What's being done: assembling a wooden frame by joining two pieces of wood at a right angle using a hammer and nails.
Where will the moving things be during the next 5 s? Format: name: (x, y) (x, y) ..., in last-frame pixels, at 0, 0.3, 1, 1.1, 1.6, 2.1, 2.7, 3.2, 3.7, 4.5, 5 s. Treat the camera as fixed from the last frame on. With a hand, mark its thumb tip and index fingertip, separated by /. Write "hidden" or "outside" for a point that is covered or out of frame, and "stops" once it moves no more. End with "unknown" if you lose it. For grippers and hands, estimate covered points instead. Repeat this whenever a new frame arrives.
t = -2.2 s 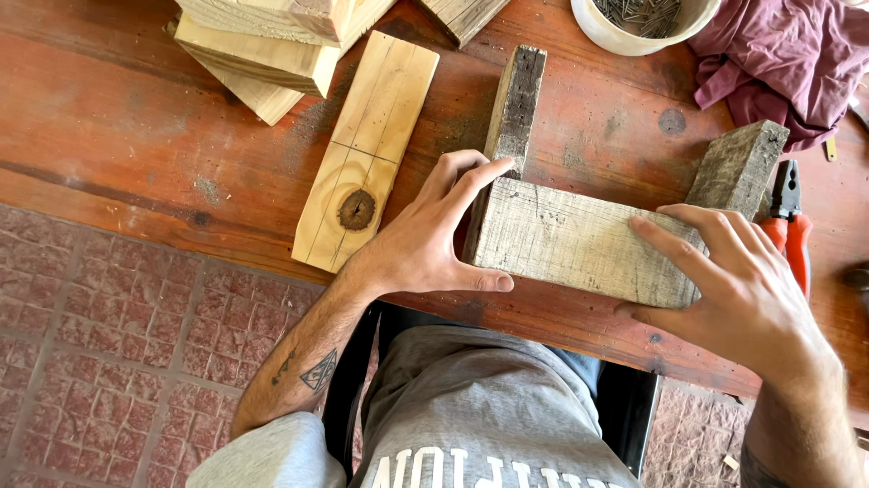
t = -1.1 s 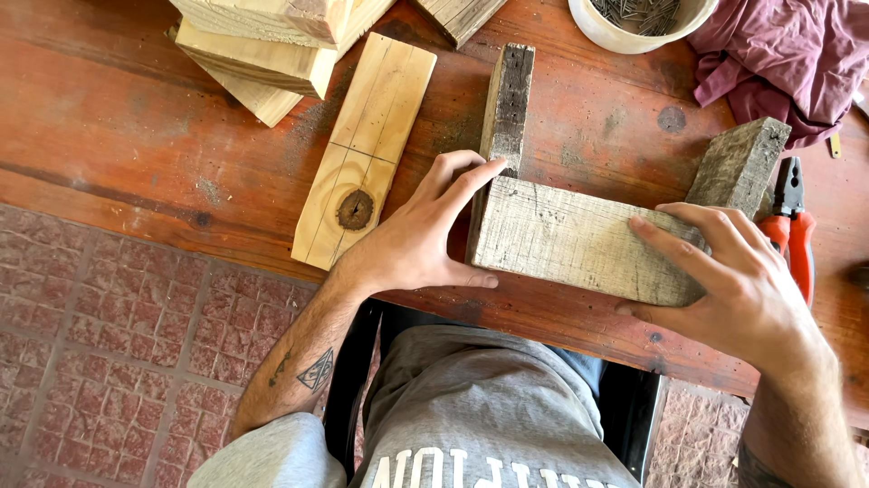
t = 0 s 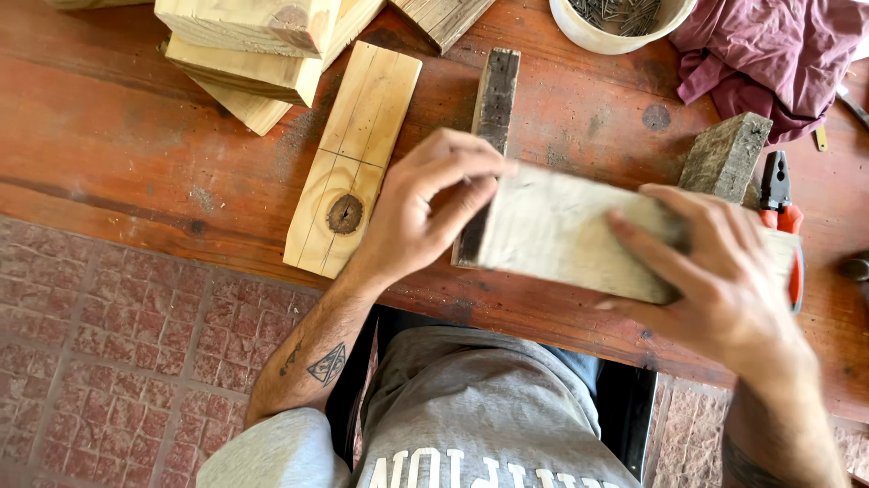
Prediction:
wide pale weathered plank: (627, 240) (749, 230) outside outside outside (855, 230) (582, 228) (546, 230) (544, 224) (540, 230) (529, 232)
white-painted wood block: (489, 142) (484, 160) (445, 159) (445, 159) (445, 159) (445, 159) (445, 159) (464, 139) (470, 132) stops
dark grey wood block: (720, 169) (720, 169) (720, 169) (703, 213) (653, 198) (654, 201) (675, 170) (675, 170) (675, 170) (660, 191) (645, 192)
left hand: (493, 184)/(507, 172) (496, 213)/(463, 137) (658, 292)/(659, 229) (715, 350)/(719, 259) (619, 282)/(621, 220) (630, 310)/(660, 236) (407, 224)/(416, 170) (445, 269)/(422, 172) (447, 261)/(423, 163) (618, 328)/(652, 234) (623, 308)/(661, 220)
right hand: (605, 307)/(621, 215) (703, 316)/(790, 206) unknown

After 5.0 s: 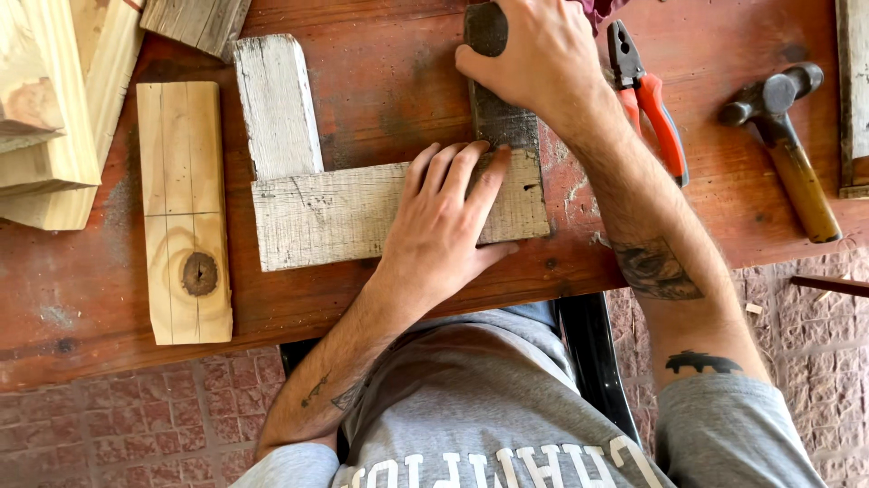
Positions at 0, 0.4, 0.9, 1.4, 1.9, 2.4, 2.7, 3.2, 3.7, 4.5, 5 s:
wide pale weathered plank: (398, 210) (401, 208) (405, 210) (416, 224) (384, 235) stops
white-painted wood block: (282, 133) (282, 133) (282, 133) (312, 157) (261, 167) (229, 177) stops
dark grey wood block: (505, 117) (503, 118) (488, 99) stops
left hand: (517, 249)/(504, 151) (519, 253)/(506, 152) (269, 35)/(226, 10) (338, 82)/(289, 47) (246, 99)/(240, 83) (316, 299)/(247, 237) (316, 293)/(261, 243) (310, 294)/(262, 243) (307, 292)/(263, 246) (307, 295)/(256, 238) (311, 294)/(264, 241)
right hand: (469, 52)/outside (455, 59)/(488, 11) (444, 182)/(425, 96) (481, 259)/(406, 194) (421, 281)/(366, 195) (364, 287)/(301, 223) (368, 279)/(307, 221) (352, 294)/(307, 222) (358, 281)/(315, 221) (353, 292)/(309, 223) (349, 291)/(308, 223)

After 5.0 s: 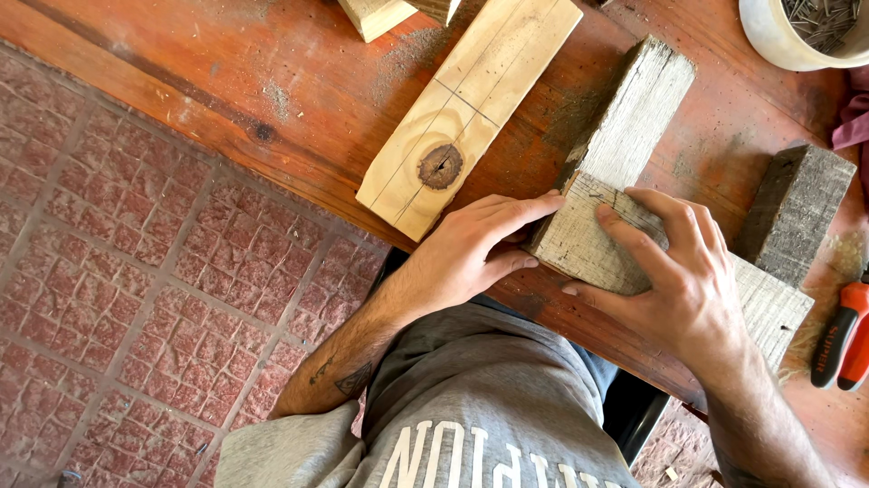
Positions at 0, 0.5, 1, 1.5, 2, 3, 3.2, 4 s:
left hand: (534, 265)/(560, 201) (537, 265)/(553, 195) (540, 265)/(558, 194) (538, 264)/(560, 194) (538, 264)/(560, 194) (530, 253)/(524, 248) (531, 253)/(524, 249) (531, 256)/(531, 246)

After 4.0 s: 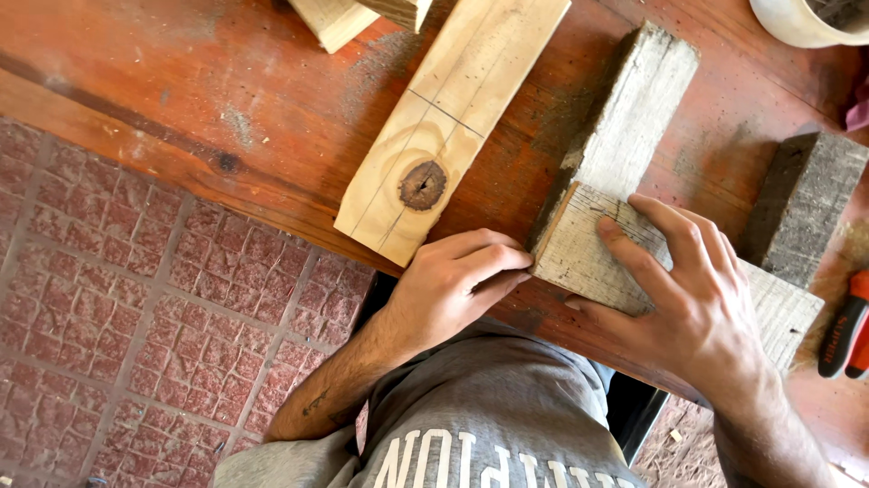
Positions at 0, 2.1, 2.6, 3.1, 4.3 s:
wide pale weathered plank: (672, 278) (696, 293) (701, 296) (707, 302) (724, 306)
dark grey wood block: (801, 220) (765, 242) (761, 239) (827, 246) (822, 242)
left hand: (526, 277)/(525, 267) (588, 305)/(585, 287) (590, 305)/(585, 287) (601, 308)/(591, 292) (614, 304)/(597, 293)
right hand: (575, 299)/(604, 226) (788, 180)/(853, 155) (786, 181)/(855, 158) outside (671, 361)/(795, 307)

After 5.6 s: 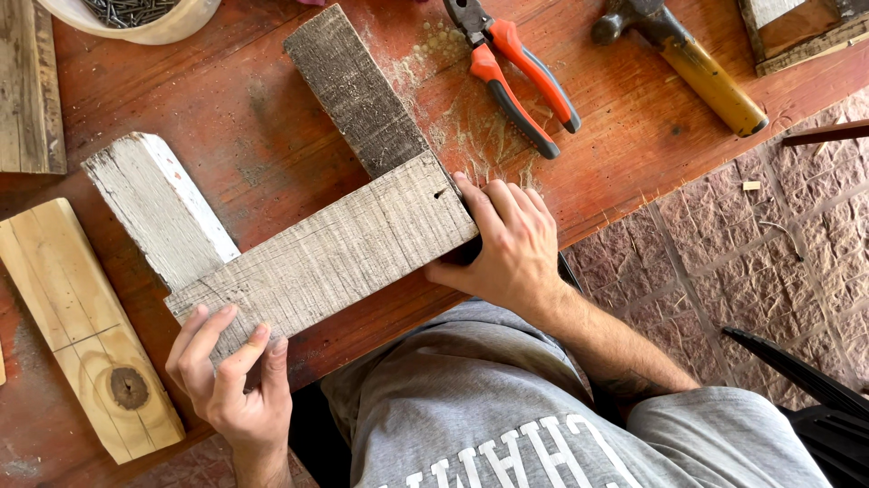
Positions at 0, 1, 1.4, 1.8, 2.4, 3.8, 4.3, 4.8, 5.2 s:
wide pale weathered plank: (326, 259) (325, 261) (324, 259) (319, 260) (297, 276) (292, 281) (302, 278) (309, 277) (305, 283)
white-painted wood block: (171, 230) (171, 230) (171, 230) (171, 230) (171, 230) (182, 221) stops
dark grey wood block: (364, 108) (372, 109) (374, 107) (340, 96) stops
ball-peen hammer with yellow handle: (678, 47) (678, 47) (678, 47) (678, 47) (678, 47) (678, 47) (678, 47) outside (262, 242)
left hand: (278, 340)/(267, 333) (278, 340)/(267, 333) (276, 339)/(265, 332) (282, 337)/(266, 332) (232, 364)/(253, 329) (265, 359)/(174, 287) (269, 360)/(172, 280) (269, 361)/(182, 279) (262, 370)/(185, 281)
right hand: (431, 264)/(458, 176) (429, 257)/(496, 230) (425, 259)/(495, 231) (439, 282)/(476, 199) (308, 344)/(270, 298) (304, 334)/(267, 293) unknown

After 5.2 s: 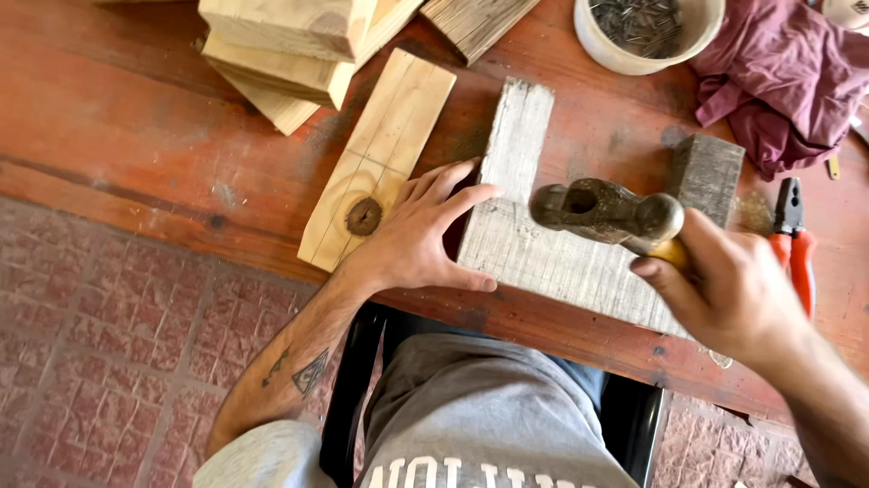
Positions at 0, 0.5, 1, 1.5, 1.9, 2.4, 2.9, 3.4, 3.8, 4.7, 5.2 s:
wide pale weathered plank: (591, 268) (581, 268) (581, 263) (580, 262) (580, 262) (579, 262) (575, 260) (576, 260) (575, 265) (582, 263) (586, 255)
ball-peen hammer with yellow handle: (627, 225) (563, 212) (575, 191) (655, 196) (619, 199) (561, 204) (593, 194) (586, 214) (549, 222) (644, 175) hidden
left hand: (493, 293)/(500, 193) (495, 292)/(498, 189) (494, 294)/(500, 192) (492, 295)/(498, 192) (492, 294)/(499, 191) (496, 291)/(498, 187) (494, 294)/(500, 188) (496, 292)/(500, 185) (498, 295)/(504, 186) (496, 296)/(499, 183) (475, 281)/(464, 214)
right hand: (642, 265)/(673, 256) (587, 238)/(605, 229) (602, 230)/(624, 224) (663, 240)/(663, 243) (642, 240)/(668, 227) (588, 232)/(615, 235) (620, 226)/(625, 195) (623, 223)/(625, 229) (578, 254)/(611, 250) (661, 220)/(678, 197) unknown

